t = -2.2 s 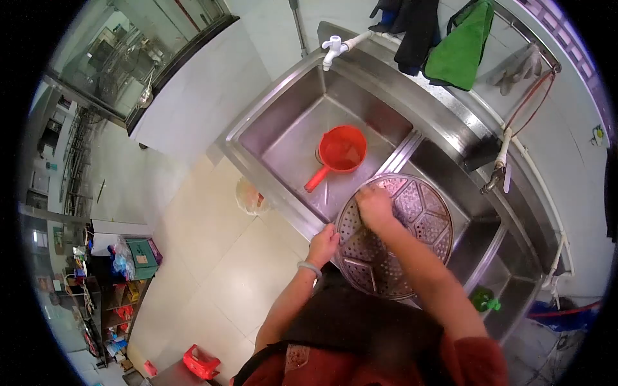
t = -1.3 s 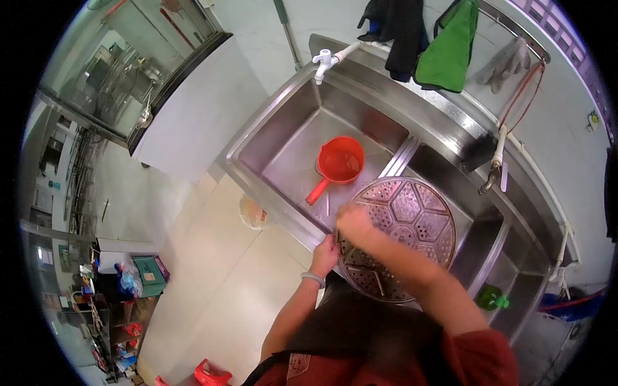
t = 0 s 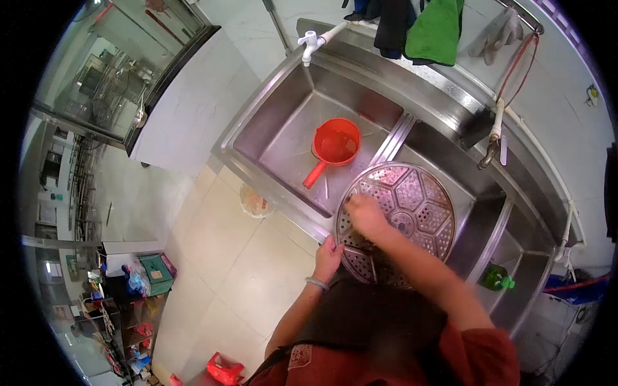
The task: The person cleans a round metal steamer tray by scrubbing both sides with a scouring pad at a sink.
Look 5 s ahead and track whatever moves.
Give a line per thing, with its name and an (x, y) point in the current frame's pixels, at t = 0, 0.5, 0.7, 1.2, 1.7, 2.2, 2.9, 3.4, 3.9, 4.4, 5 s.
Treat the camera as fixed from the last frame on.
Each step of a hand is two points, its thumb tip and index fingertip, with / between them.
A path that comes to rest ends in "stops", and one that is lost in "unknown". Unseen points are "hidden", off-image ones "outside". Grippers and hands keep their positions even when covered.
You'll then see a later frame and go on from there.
steel wool scouring pad: (351, 212) (361, 224) (349, 240) (372, 217) (380, 258) (391, 257) (376, 237) (387, 206) (352, 219) (363, 214) (360, 183)
left hand: (339, 245)/(339, 240) (342, 243)/(341, 241) (338, 244)/(337, 240) (342, 244)/(339, 243) (341, 241)/(335, 243) (336, 239)/(335, 238) (338, 240)/(336, 237) (339, 241)/(338, 240) (346, 266)/(341, 266) (337, 225)/(329, 214) (340, 234)/(337, 231)
right hand: (350, 216)/(349, 213) (362, 226)/(362, 222) (352, 234)/(352, 231) (375, 223)/(374, 219) (378, 262)/(374, 256) (394, 257)/(390, 252) (384, 238)/(380, 234) (391, 207)/(389, 205) (349, 233)/(343, 220) (365, 223)/(362, 214) (355, 186)/(357, 185)

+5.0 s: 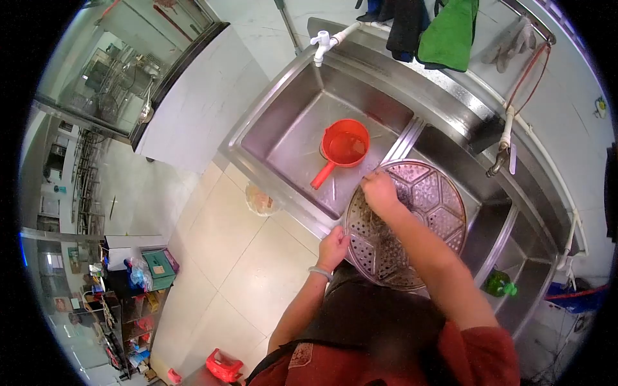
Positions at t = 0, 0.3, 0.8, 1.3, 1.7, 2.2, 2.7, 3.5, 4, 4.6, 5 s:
steel wool scouring pad: (369, 186) (353, 222) (367, 197) (379, 208) (374, 210) (354, 208) (354, 209) (372, 216) (365, 241) (365, 223) (356, 223)
left hand: (348, 236)/(344, 233) (347, 236)/(341, 236) (345, 238)/(340, 237) (346, 240)/(340, 240) (345, 239)/(339, 240) (347, 243)/(343, 242) (345, 243)/(341, 243) (344, 243)/(340, 241) (358, 197)/(356, 193) (344, 241)/(340, 239) (345, 238)/(345, 233)
right hand: (364, 188)/(366, 188) (351, 230)/(352, 227) (370, 201)/(370, 199) (380, 208)/(380, 206) (376, 215)/(375, 213) (354, 220)/(348, 212) (355, 221)/(350, 214) (377, 220)/(370, 207) (368, 246)/(358, 238) (368, 225)/(367, 221) (361, 225)/(360, 223)

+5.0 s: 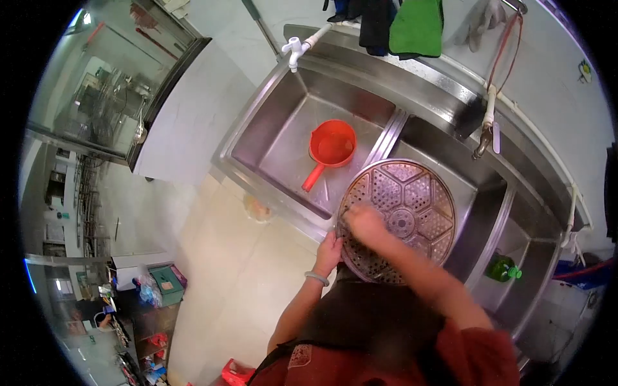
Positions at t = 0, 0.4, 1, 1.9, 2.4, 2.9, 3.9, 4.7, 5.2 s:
steel wool scouring pad: (346, 221) (342, 224) (352, 237) (342, 224) (351, 254) (344, 226) (355, 232) (343, 213) (355, 187)
right hand: (351, 222)/(350, 220) (348, 219)/(347, 216) (356, 247)/(356, 245) (346, 228)/(345, 225) (357, 263)/(358, 260) (349, 227)/(348, 223) (356, 235)/(356, 228) (344, 210)/(345, 207) (352, 193)/(353, 191)

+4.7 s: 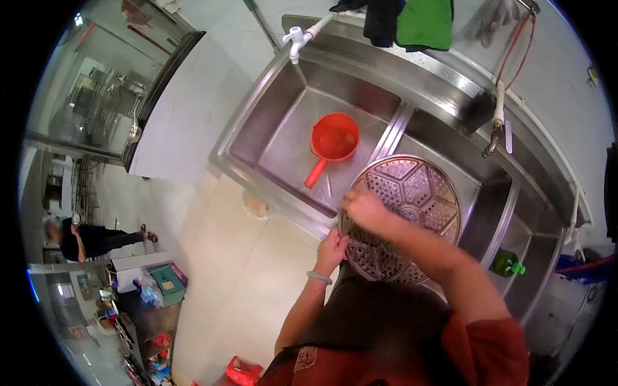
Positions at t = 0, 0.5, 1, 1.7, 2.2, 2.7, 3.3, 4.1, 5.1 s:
steel wool scouring pad: (350, 211) (361, 185) (374, 166) (346, 218) (354, 212) (367, 205) (375, 181) (357, 231) (367, 175)
left hand: (346, 238)/(342, 235) (347, 237)/(344, 232) (349, 237)/(344, 237) (351, 238)/(345, 240) (352, 239)/(345, 240) (353, 239)/(344, 241) (355, 239)/(346, 241) (339, 218)/(330, 215) (347, 237)/(342, 235)
right hand: (350, 208)/(351, 205) (358, 190)/(358, 189) (372, 169)/(371, 168) (351, 209)/(351, 208) (357, 208)/(358, 203) (368, 203)/(368, 201) (374, 183)/(372, 181) (362, 245)/(352, 235) (363, 179)/(362, 177)

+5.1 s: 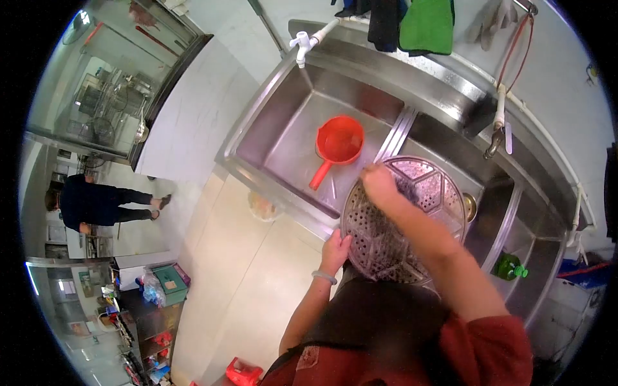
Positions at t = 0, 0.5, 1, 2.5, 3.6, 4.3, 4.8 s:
steel wool scouring pad: (370, 177) (364, 188) (350, 214) (366, 219) (351, 204) (358, 219) (393, 164)
left hand: (350, 237)/(345, 235) (351, 235)/(346, 231) (350, 235)/(346, 234) (350, 244)/(342, 242) (347, 235)/(344, 237) (348, 216)/(343, 216) (353, 218)/(346, 219)
right hand: (366, 180)/(366, 179) (364, 190)/(365, 188) (351, 211)/(351, 210) (367, 224)/(365, 220) (352, 204)/(352, 202) (362, 222)/(359, 215) (391, 162)/(391, 161)

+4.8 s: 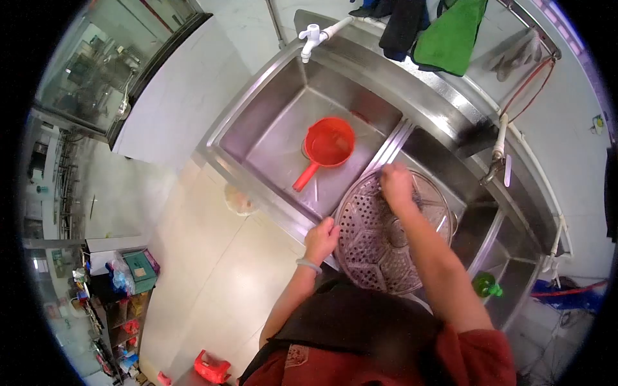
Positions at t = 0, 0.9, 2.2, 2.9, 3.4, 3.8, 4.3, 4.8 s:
round perforated metal steamer tray: (392, 231) (396, 228) (395, 230) (382, 214) (384, 219) (388, 232) (379, 233) (374, 226)
steel wool scouring pad: (385, 177) (377, 184) (400, 189) (364, 239) (350, 206) (369, 224) (380, 247) (379, 204)
left hand: (338, 227)/(331, 228) (340, 225)/(331, 226) (336, 225)/(329, 228) (331, 229)/(315, 222) (328, 233)/(323, 231) (331, 232)/(325, 230) (321, 220)/(317, 220) (312, 214)/(308, 215)
right hand: (384, 175)/(384, 174) (377, 184)/(377, 182) (400, 191)/(399, 187) (369, 243)/(366, 229) (355, 210)/(352, 203) (371, 226)/(370, 221) (383, 250)/(381, 245) (383, 209)/(383, 207)

